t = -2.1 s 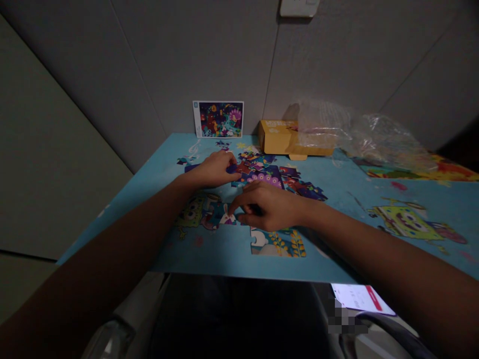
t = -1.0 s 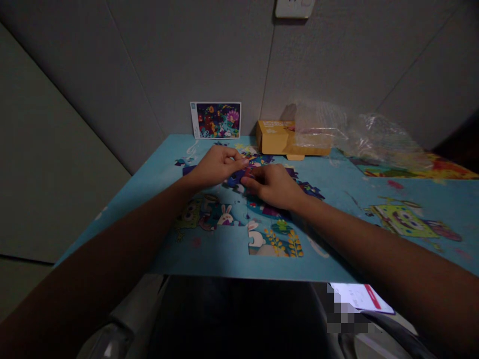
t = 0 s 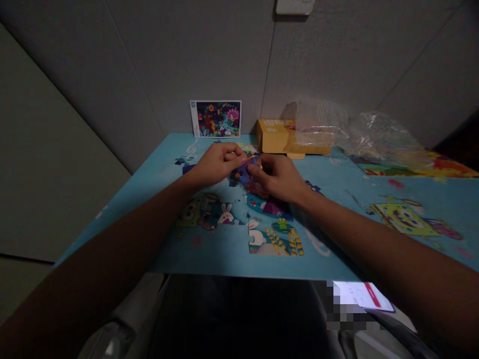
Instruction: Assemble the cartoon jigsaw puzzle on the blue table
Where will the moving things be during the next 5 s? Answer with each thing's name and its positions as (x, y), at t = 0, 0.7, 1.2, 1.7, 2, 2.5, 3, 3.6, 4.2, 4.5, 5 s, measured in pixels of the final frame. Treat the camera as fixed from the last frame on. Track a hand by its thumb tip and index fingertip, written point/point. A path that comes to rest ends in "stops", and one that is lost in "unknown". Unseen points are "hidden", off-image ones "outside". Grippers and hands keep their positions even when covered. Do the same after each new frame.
purple jigsaw piece with red-orange marks: (244, 173) (242, 178) (243, 184) (243, 178) (243, 179) (243, 180) (242, 183) (240, 188) stops
left hand: (247, 162)/(244, 165) (248, 167)/(243, 173) (247, 174)/(244, 184) (249, 164)/(244, 174) (249, 165)/(243, 174) (249, 167)/(243, 176) (249, 170)/(243, 179) (246, 175)/(246, 184) (249, 170)/(242, 180) (254, 169)/(241, 178) (258, 167)/(239, 178)
right hand: (247, 168)/(253, 176) (242, 185)/(252, 189) (241, 192)/(254, 197) (245, 178)/(251, 186) (245, 176)/(253, 186) (245, 179)/(256, 187) (244, 181)/(255, 189) (243, 187)/(255, 194) (243, 181)/(256, 191) (242, 181)/(255, 193) (241, 183)/(257, 196)

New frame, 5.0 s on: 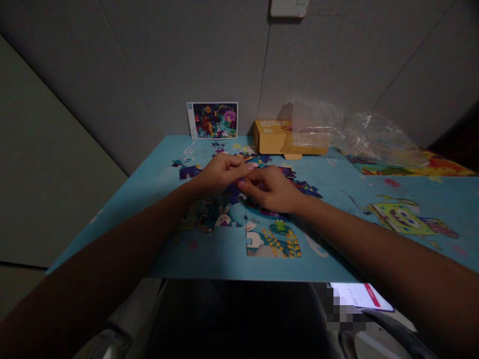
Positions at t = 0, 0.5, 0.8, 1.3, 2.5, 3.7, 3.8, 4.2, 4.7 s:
purple jigsaw piece with red-orange marks: (234, 189) (232, 192) (232, 192) (234, 187) (232, 187) (232, 193) (232, 190) (235, 174) (234, 174)
left hand: (255, 169)/(236, 180) (254, 171)/(236, 182) (255, 171)/(238, 182) (254, 165)/(237, 180) (254, 154)/(240, 180) (255, 175)/(239, 185) (251, 170)/(237, 181) (237, 160)/(239, 164) (239, 161)/(238, 166)
right hand: (238, 185)/(254, 197) (237, 188)/(253, 200) (237, 187)/(253, 201) (241, 184)/(253, 198) (239, 191)/(253, 202) (237, 197)/(253, 205) (238, 190)/(253, 201) (243, 174)/(256, 191) (242, 176)/(254, 192)

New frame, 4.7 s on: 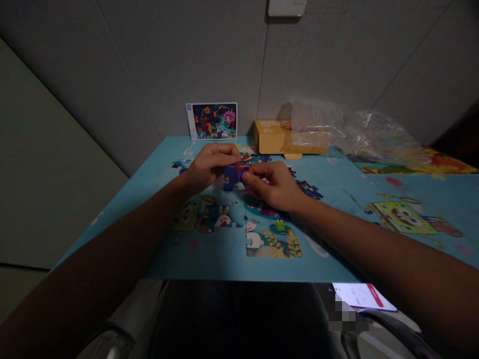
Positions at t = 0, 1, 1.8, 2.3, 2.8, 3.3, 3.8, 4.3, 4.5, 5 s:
purple jigsaw piece with red-orange marks: (234, 175) (229, 187) (228, 188) (229, 186) (229, 187) (230, 190) stops
left hand: (238, 161)/(237, 166) (251, 178)/(241, 179) (253, 171)/(238, 182) (250, 157)/(235, 179) (254, 160)/(236, 181) (259, 168)/(237, 182) stops
right hand: (241, 176)/(254, 192) (234, 190)/(252, 199) (234, 194)/(250, 203) (235, 192)/(249, 199) (235, 192)/(249, 200) stops

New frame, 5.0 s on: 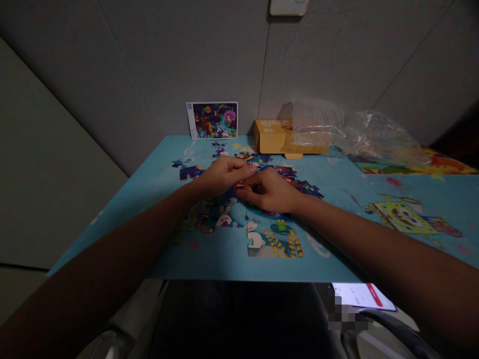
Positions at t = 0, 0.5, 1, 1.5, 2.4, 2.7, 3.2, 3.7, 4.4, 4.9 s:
purple jigsaw piece with red-orange marks: (231, 190) (231, 190) (232, 190) (241, 171) (220, 144) (228, 160) (235, 188) (239, 197) (233, 184) hidden
left hand: (258, 170)/(240, 184) (257, 172)/(240, 184) (258, 168)/(240, 182) (246, 155)/(239, 166) (222, 134)/(219, 142) (232, 151)/(225, 159) (243, 185)/(238, 183) (241, 201)/(242, 194) (240, 173)/(239, 171) (224, 171)/(214, 162)
right hand: (239, 193)/(254, 201) (238, 193)/(255, 200) (239, 192)/(254, 199) (247, 163)/(255, 177) (250, 153)/(252, 174) (251, 154)/(253, 174) (250, 156)/(252, 175) (250, 159)/(254, 177) (242, 179)/(253, 192) (255, 172)/(261, 184)

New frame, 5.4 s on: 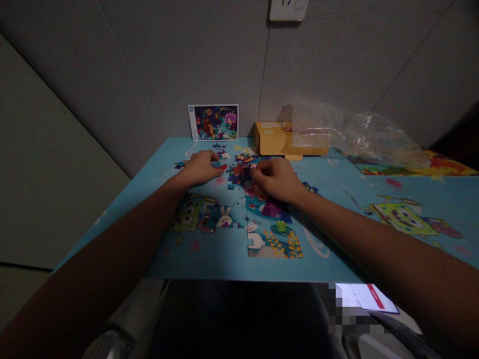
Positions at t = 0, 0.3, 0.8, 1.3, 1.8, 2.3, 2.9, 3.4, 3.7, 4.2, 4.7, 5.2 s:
purple jigsaw piece with red-orange marks: hidden hidden (197, 175) (198, 175) (198, 175) (198, 175) hidden hidden hidden hidden hidden (237, 182)
plain dark purple jigsaw piece: hidden hidden hidden hidden hidden (217, 174) (223, 183) (218, 181) (218, 183) (223, 182) (213, 180) (213, 180)
left hand: (223, 172)/(219, 162) (217, 162)/(213, 154) (207, 169)/(192, 163) (199, 177)/(191, 169) (195, 162)/(196, 159) (220, 164)/(221, 156) (226, 173)/(228, 169) (221, 171)/(224, 171) (229, 172)/(225, 173) (232, 189)/(232, 180) (210, 181)/(223, 173) (237, 184)/(236, 179)
right hand: (254, 173)/(260, 186) (254, 174)/(261, 186) (254, 174)/(260, 186) (253, 174)/(262, 186) (253, 174)/(260, 188) (251, 176)/(258, 189) (250, 179)/(256, 190) (247, 183)/(254, 193) (246, 183)/(253, 194) (249, 176)/(258, 189) (249, 177)/(260, 188) (247, 180)/(255, 191)

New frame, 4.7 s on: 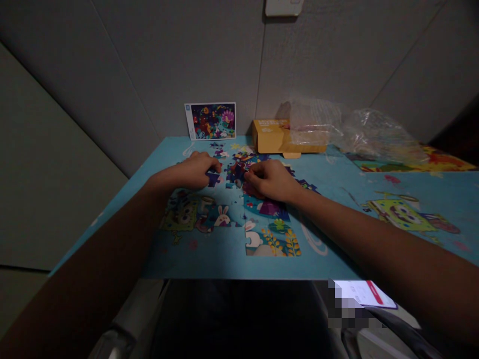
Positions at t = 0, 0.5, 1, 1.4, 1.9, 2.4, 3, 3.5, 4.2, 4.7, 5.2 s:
purple jigsaw piece with red-orange marks: hidden (234, 180) (234, 182) (234, 183) (232, 184) (233, 191) (232, 193) (234, 194) (220, 156) stops
left hand: (208, 180)/(221, 172) (234, 183)/(234, 177) (235, 185)/(230, 182) (235, 184)/(232, 182) (236, 179)/(227, 185) (232, 188)/(234, 186) (235, 189)/(236, 187) (234, 194)/(234, 189) (218, 150)/(219, 150) stops
right hand: (246, 176)/(258, 187) (245, 179)/(253, 190) (245, 181)/(250, 191) (245, 181)/(250, 192) (245, 182)/(251, 192) (246, 185)/(250, 193) (242, 187)/(246, 191) (241, 189)/(244, 190) (243, 168)/(255, 183) stops

